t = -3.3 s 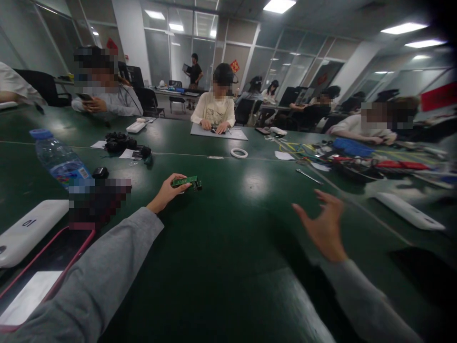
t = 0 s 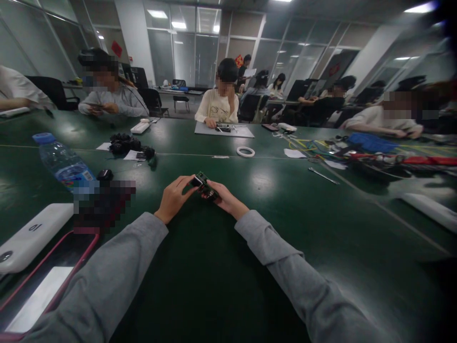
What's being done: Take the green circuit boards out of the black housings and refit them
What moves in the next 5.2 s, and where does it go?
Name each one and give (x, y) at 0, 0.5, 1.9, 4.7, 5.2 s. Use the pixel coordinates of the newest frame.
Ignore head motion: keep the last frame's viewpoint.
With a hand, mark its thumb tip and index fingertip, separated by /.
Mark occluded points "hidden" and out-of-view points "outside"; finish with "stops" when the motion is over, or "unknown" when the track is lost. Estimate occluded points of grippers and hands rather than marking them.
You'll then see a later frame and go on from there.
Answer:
left hand: (196, 190)/(196, 177) (195, 190)/(193, 177) (194, 189)/(196, 177) (198, 194)/(195, 196) (198, 194)/(194, 197)

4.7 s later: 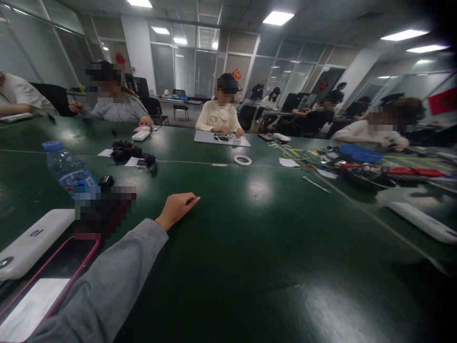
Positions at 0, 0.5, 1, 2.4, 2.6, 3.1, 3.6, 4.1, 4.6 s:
left hand: (198, 201)/(195, 203) (198, 200)/(194, 204) (198, 199)/(195, 202) (197, 197)/(197, 190) (196, 197)/(196, 189) stops

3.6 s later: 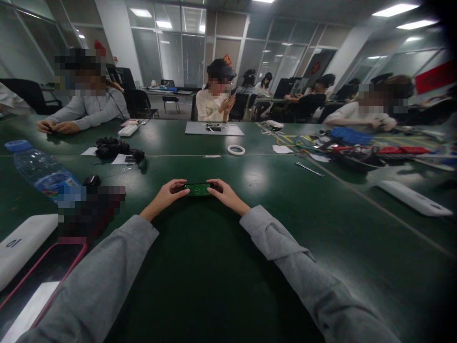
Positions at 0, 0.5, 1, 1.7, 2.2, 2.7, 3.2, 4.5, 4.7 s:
right hand: (209, 190)/(207, 182) (209, 191)/(207, 182) (207, 194)/(207, 180) (209, 197)/(205, 184) (203, 199)/(205, 183) (203, 198)/(203, 184) (203, 198)/(203, 183) (205, 195)/(206, 180) (207, 191)/(207, 180)

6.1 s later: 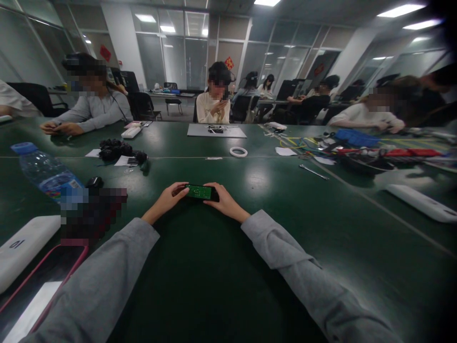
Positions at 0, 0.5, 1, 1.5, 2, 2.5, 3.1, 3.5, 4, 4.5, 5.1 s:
black plastic housing: (201, 192) (199, 191) (199, 191) (198, 192) (199, 189) (196, 191) (199, 192) (224, 173) (217, 181) (216, 181) (208, 188)
left hand: (188, 190)/(188, 184) (188, 190)/(189, 184) (188, 191)/(189, 184) (188, 191)/(188, 184) (188, 193)/(187, 184) (186, 189)/(186, 180) (184, 186)/(184, 180) (181, 182)/(184, 180) (182, 183)/(185, 181) (189, 196)/(188, 184) (187, 195)/(187, 183)
right hand: (205, 202)/(205, 186) (209, 192)/(206, 186) (209, 192)/(206, 187) (208, 193)/(207, 186) (208, 197)/(207, 185) (211, 201)/(201, 185) (204, 202)/(203, 185) (227, 180)/(232, 169) (221, 187)/(223, 175) (220, 188)/(220, 177) (210, 194)/(210, 185)

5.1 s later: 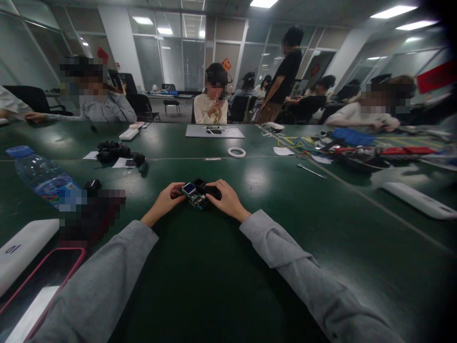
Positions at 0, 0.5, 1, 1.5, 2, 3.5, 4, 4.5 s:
green circuit board with small display: (194, 195) (193, 194) (194, 195) (194, 195) (194, 195) (194, 195) (190, 196) (202, 190)
right hand: (209, 195)/(208, 185) (219, 182)/(218, 183) (216, 185)/(216, 182) (223, 179)/(221, 180) (222, 181)/(221, 180) unknown

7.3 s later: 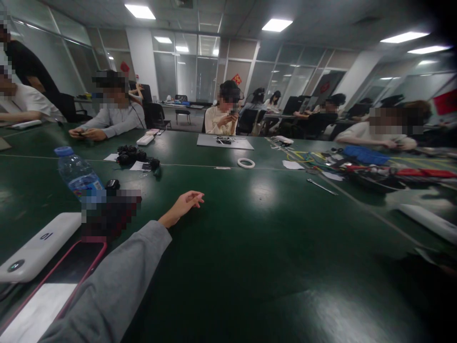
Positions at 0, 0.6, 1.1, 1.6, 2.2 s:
green circuit board with small display: hidden hidden (324, 212) (211, 203) (216, 202)
black plastic housing: hidden hidden (322, 214) (212, 204) (218, 204)
left hand: (202, 196)/(203, 196) (202, 198)/(203, 196) (203, 198)/(204, 197) (206, 206)/(204, 192) (208, 208)/(207, 196)

